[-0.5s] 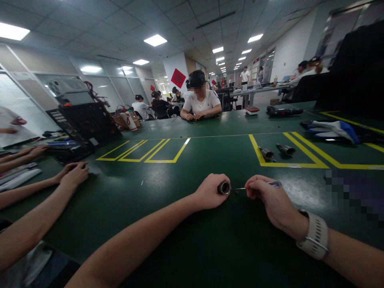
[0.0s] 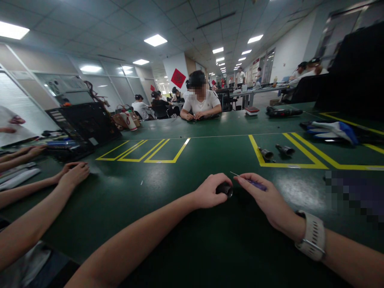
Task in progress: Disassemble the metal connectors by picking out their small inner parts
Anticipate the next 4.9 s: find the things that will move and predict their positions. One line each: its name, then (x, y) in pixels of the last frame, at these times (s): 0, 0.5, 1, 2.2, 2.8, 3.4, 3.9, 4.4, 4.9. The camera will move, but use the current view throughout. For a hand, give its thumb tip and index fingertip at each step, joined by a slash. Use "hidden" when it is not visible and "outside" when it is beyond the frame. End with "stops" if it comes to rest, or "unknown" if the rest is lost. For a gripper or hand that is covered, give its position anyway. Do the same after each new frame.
purple-handled screwdriver: (251, 182) (224, 189) (222, 180) (251, 153) (247, 159) (246, 160) (232, 184) (247, 169) (238, 179)
metal connector: (226, 190) (216, 187) (217, 179) (250, 151) (264, 156) stops
metal connector: (266, 154) (266, 154) (266, 154) hidden (242, 155) (240, 156) (218, 178) (232, 185) (215, 166)
left hand: (228, 197)/(232, 189) (210, 169)/(212, 166) (213, 171)/(215, 170) (216, 173)/(217, 173) (218, 173)/(219, 173) (219, 174)/(220, 174) (222, 178)/(223, 176) (239, 192)/(238, 181) (219, 171)/(219, 165)
right hand: (238, 179)/(236, 179) (215, 202)/(216, 189) (224, 181)/(220, 181) (247, 155)/(247, 150) (245, 160)/(242, 159) (243, 163)/(241, 161) (232, 186)/(225, 186) (239, 168)/(238, 170) (230, 181)/(228, 182)

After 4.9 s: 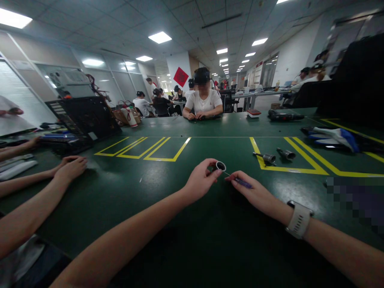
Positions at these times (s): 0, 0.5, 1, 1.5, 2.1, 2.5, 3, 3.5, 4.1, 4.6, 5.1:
purple-handled screwdriver: (239, 181) (255, 180) (253, 185) (256, 182) (256, 187) (257, 192) (254, 197) (255, 185) (239, 209) (244, 221) (243, 223)
metal connector: (218, 167) (207, 166) (217, 181) (217, 184) (218, 187) (220, 189) (217, 192) (214, 188) (216, 186) (216, 190) (216, 192)
left hand: (221, 172)/(220, 166) (209, 172)/(208, 163) (221, 189)/(219, 173) (221, 192)/(221, 176) (222, 195)/(222, 180) (223, 196)/(222, 181) (221, 192)/(222, 184) (218, 187)/(219, 180) (217, 188)/(218, 178) (220, 191)/(219, 180) (220, 190)/(221, 184)
right hand: (231, 183)/(229, 184) (243, 176)/(241, 187) (240, 178)/(244, 193) (246, 176)/(246, 190) (247, 180)/(243, 194) (243, 188)/(239, 200) (238, 193)/(235, 206) (242, 179)/(240, 191) (231, 209)/(227, 213) (233, 219)/(226, 221) (232, 219)/(226, 220)

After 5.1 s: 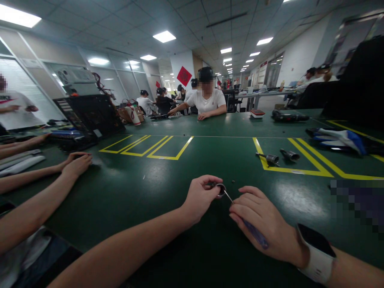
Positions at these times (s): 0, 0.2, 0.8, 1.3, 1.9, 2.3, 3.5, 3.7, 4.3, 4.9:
purple-handled screwdriver: (246, 221) (245, 222) (243, 223) (258, 186) (255, 179) (257, 180) (248, 209) (250, 214) (247, 214) (231, 228)
metal connector: (219, 190) (219, 190) (220, 191) (217, 184) (219, 182) (220, 182) (220, 188) (220, 189) (216, 183) (185, 162)
left hand: (223, 188)/(224, 182) (223, 188)/(224, 181) (224, 189)/(226, 181) (221, 188)/(221, 176) (223, 187)/(218, 176) (222, 187)/(219, 175) (221, 186)/(226, 179) (222, 187)/(227, 179) (215, 182)/(220, 176) (185, 162)/(189, 158)
right hand: (235, 217)/(229, 217) (234, 217)/(228, 218) (233, 216)/(229, 219) (246, 181)/(242, 191) (246, 172)/(244, 180) (242, 175)/(246, 190) (236, 207)/(231, 211) (237, 209)/(233, 213) (236, 213)/(229, 214) (226, 229)/(218, 229)

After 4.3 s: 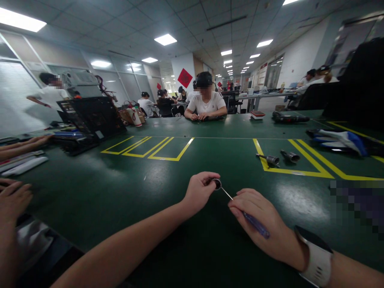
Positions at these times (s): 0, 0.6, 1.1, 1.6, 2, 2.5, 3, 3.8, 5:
purple-handled screwdriver: (247, 214) (232, 229) (231, 229) (265, 168) (270, 157) (266, 161) (237, 193) (233, 203) (260, 192)
metal connector: (272, 160) (272, 160) (272, 160) (272, 160) (265, 157) (258, 161) (229, 194) (227, 199) (223, 194)
metal connector: (216, 184) (186, 163) (187, 164) (188, 164) (188, 164) (198, 159) (256, 153) (270, 170) (270, 170)
left hand: (216, 183)/(220, 177) (185, 163)/(190, 159) (187, 163)/(190, 158) (190, 164)/(189, 157) (190, 165)/(190, 159) (201, 161)/(201, 157) (259, 159)/(258, 156) (263, 166)/(256, 162) (229, 196)/(226, 192)
right hand: (236, 214)/(229, 215) (227, 230)/(218, 230) (226, 230)/(218, 230) (255, 167)/(247, 163) (260, 158)/(262, 155) (259, 163)/(257, 160) (232, 200)/(223, 194) (230, 207)/(219, 200) (258, 173)/(259, 192)

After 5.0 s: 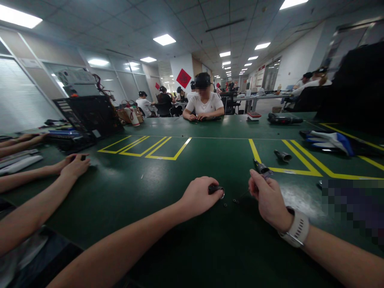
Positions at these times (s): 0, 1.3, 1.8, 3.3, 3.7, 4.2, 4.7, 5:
purple-handled screwdriver: (252, 189) (245, 195) (242, 204) (241, 207) (252, 203) (248, 197) (250, 199) (249, 201)
metal connector: (217, 190) (216, 184) (216, 185) (214, 187) (213, 186) stops
left hand: (223, 192)/(220, 189) (217, 181)/(219, 176) (218, 187)/(219, 178) (216, 190)/(217, 179) (214, 188)/(216, 179) (215, 185)/(214, 177) stops
right hand: (250, 170)/(250, 189) (235, 193)/(231, 202) (231, 203)/(227, 209) (231, 206)/(226, 212) (240, 196)/(241, 213) (235, 190)/(240, 210) (236, 193)/(243, 214) (237, 195)/(240, 213)

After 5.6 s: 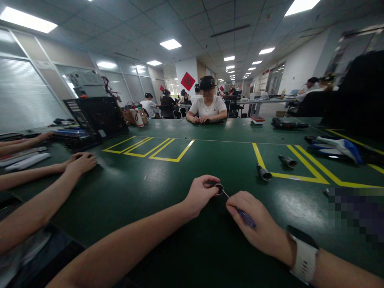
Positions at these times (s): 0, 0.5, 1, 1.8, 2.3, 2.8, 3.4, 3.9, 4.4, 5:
purple-handled screwdriver: (241, 211) (237, 213) (264, 196) (259, 189) (257, 189) (259, 190) (255, 194) (245, 201) (241, 203) (240, 205)
metal connector: (218, 189) (217, 190) (215, 184) (222, 188) (232, 191) (233, 193) (220, 184) (220, 185) stops
left hand: (220, 190)/(221, 182) (220, 189)/(221, 183) (216, 189)/(216, 177) (223, 191)/(224, 179) (233, 196)/(232, 183) (235, 198)/(233, 185) (222, 190)/(220, 177) (222, 191)/(220, 179) (222, 188)/(221, 181) (221, 188)/(222, 181)
right hand: (231, 209)/(226, 212) (229, 213)/(225, 215) (251, 183)/(255, 202) (246, 179)/(250, 194) (245, 180)/(249, 196) (246, 181)/(249, 197) (241, 184)/(247, 202) (233, 198)/(229, 204) (232, 200)/(228, 207) (231, 204)/(227, 207)

